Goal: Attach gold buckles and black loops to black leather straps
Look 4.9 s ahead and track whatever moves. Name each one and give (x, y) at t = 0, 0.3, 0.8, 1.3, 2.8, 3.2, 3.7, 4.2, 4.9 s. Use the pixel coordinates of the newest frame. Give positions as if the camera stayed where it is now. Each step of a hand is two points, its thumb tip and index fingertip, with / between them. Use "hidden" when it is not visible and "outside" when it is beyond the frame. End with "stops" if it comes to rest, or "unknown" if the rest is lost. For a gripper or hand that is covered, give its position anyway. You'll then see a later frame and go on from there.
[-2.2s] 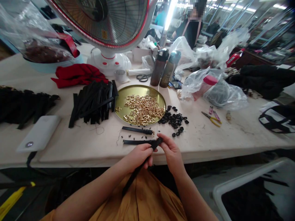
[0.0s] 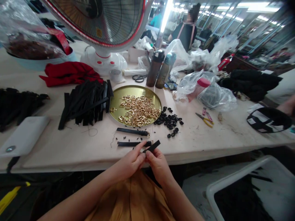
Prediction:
black leather strap: (148, 149) (140, 141) (135, 141) (136, 143) (136, 146) (135, 143) (141, 147) (144, 152) (142, 156)
gold buckle: hidden hidden hidden hidden (143, 149) (146, 141) (141, 149) (141, 153) (141, 157)
left hand: (146, 155)/(147, 143) (141, 143)/(142, 149) (135, 144)/(136, 150) (135, 147)/(137, 152) (141, 149)/(145, 146) (133, 147)/(135, 152) (141, 153)/(141, 157) (142, 153)/(138, 161) (143, 160)/(140, 165)
right hand: (146, 153)/(145, 150) (157, 131)/(157, 129) (148, 121)/(148, 120) (151, 120)/(149, 120) (143, 148)/(142, 143) (147, 143)/(148, 138) (142, 152)/(143, 152) (144, 153)/(146, 156) (145, 156)/(145, 158)

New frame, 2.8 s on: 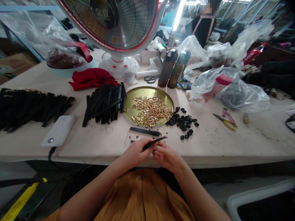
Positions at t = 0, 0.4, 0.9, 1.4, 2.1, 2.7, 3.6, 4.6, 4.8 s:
black leather strap: (149, 144) (148, 142) (154, 146) (156, 150) (155, 155) (156, 156) (152, 146) (154, 148) (152, 149)
gold buckle: (155, 147) (159, 140) (154, 147) (154, 152) (154, 155) (153, 156) (165, 143) stops
left hand: (154, 148)/(158, 145) (146, 145)/(148, 150) (154, 151)/(154, 155) (155, 152)/(151, 159) (156, 159)/(152, 162) (155, 159)/(151, 163) (156, 149)/(156, 151) (157, 151)/(157, 154) (155, 152)/(156, 155)
right hand: (155, 147)/(154, 142) (160, 142)/(160, 137) (155, 150)/(156, 150) (157, 152)/(158, 155) (158, 155)/(158, 156) (157, 157)/(157, 157) (186, 131)/(184, 130) (184, 124)/(183, 124) (182, 125)/(181, 127)

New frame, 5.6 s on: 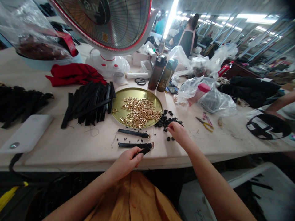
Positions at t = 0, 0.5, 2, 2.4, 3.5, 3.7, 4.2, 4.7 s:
black leather strap: (140, 153) (140, 139) (137, 158) (139, 160) (137, 139) (131, 138) stops
black leather strap: hidden hidden hidden hidden hidden hidden (110, 109) (133, 160)
gold buckle: (152, 146) hidden (148, 155) (151, 155) (148, 139) stops
small black loop: (167, 128) (149, 138) (144, 158) (144, 158) (143, 138) (143, 140) (143, 140) hidden
left hand: (143, 155)/(143, 158) (143, 142)/(143, 146) (140, 160)/(139, 160) (142, 166)/(144, 154) (139, 139)/(141, 136) (107, 116)/(109, 113) (107, 115)/(109, 110) (141, 154)/(147, 146)
right hand: (168, 128)/(168, 129) (152, 138)/(149, 134) (146, 156)/(146, 158) (145, 156)/(148, 152) (145, 140)/(146, 135) (140, 148)/(146, 134) (158, 140)/(158, 133) (165, 122)/(166, 123)

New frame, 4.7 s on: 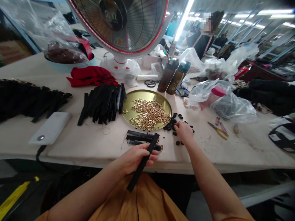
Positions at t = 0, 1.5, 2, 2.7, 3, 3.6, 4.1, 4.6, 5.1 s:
black leather strap: (143, 161) (143, 164) (150, 152) (155, 155) (154, 154) (145, 141) (139, 135) (144, 141) (144, 147)
gold buckle: hidden hidden hidden hidden hidden hidden (157, 127) (151, 143) (155, 141)
small black loop: hidden (165, 146) (162, 146) (158, 154) (156, 154) hidden hidden hidden hidden
left hand: (152, 156)/(157, 149) (153, 157)/(159, 151) (151, 156)/(155, 157) (156, 156)/(155, 164) (154, 156)/(155, 162) (146, 142)/(147, 144) (147, 135)/(146, 132) (151, 143)/(150, 143) (148, 148)/(151, 149)
right hand: (175, 125)/(176, 126) (168, 144)/(167, 146) (164, 146)/(163, 143) (159, 155)/(158, 151) (159, 153)/(158, 150) (166, 120)/(166, 121) (158, 126)/(157, 130) (153, 141)/(152, 144) (158, 140)/(157, 140)

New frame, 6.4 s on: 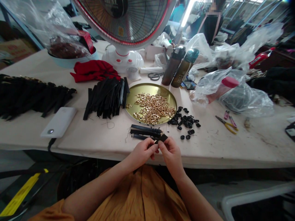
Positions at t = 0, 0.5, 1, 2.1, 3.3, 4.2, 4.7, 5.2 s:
black leather strap: (156, 141) (157, 144) (158, 143) (155, 145) (157, 140) (154, 141) (155, 145) (152, 154)
gold buckle: (155, 142) (160, 149) (158, 144) (167, 140) hidden hidden hidden (161, 152)
small black loop: hidden hidden hidden (186, 123) (162, 138) (161, 140) (164, 144) (159, 156)
left hand: (159, 145)/(157, 149) (159, 147)/(158, 152) (161, 148)/(158, 151) (160, 147)/(159, 148) (158, 141)/(156, 147) (159, 145)/(156, 139) (156, 149)/(157, 141) (156, 156)/(156, 155)
right hand: (160, 142)/(161, 145) (161, 143)/(161, 145) (163, 145)/(163, 147) (189, 127)/(187, 126) (165, 138)/(163, 133) (162, 142)/(161, 144) (170, 144)/(161, 149) (162, 155)/(161, 156)

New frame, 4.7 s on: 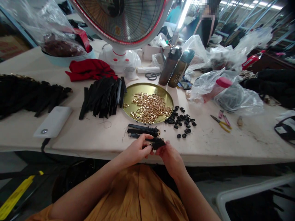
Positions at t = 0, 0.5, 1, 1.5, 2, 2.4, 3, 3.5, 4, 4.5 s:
black leather strap: (151, 144) (149, 152) (149, 154) (152, 156) (151, 159) (149, 160) (148, 160) (147, 157) (150, 157) (146, 133)
gold buckle: hidden (157, 151) (162, 151) (162, 157) hidden hidden hidden hidden hidden hidden
small black loop: (160, 142) (155, 154) (154, 153) (154, 157) (153, 159) (153, 160) (151, 160) (152, 157) (153, 157) (152, 133)
left hand: (152, 148)/(154, 140) (153, 155)/(152, 154) (152, 158)/(152, 149) (151, 159)/(153, 160) (151, 160)/(152, 160) (150, 164)/(154, 161) (148, 163)/(151, 162) (150, 164)/(151, 162) (151, 161)/(152, 161) (150, 136)/(149, 133)
right hand: (166, 142)/(158, 147) (158, 153)/(157, 155) (157, 150)/(158, 147) (157, 156)/(156, 157) (156, 159)/(154, 161) (156, 159)/(155, 160) (156, 157)/(153, 153) (157, 153)/(154, 150) (156, 155)/(152, 149) (155, 132)/(154, 132)

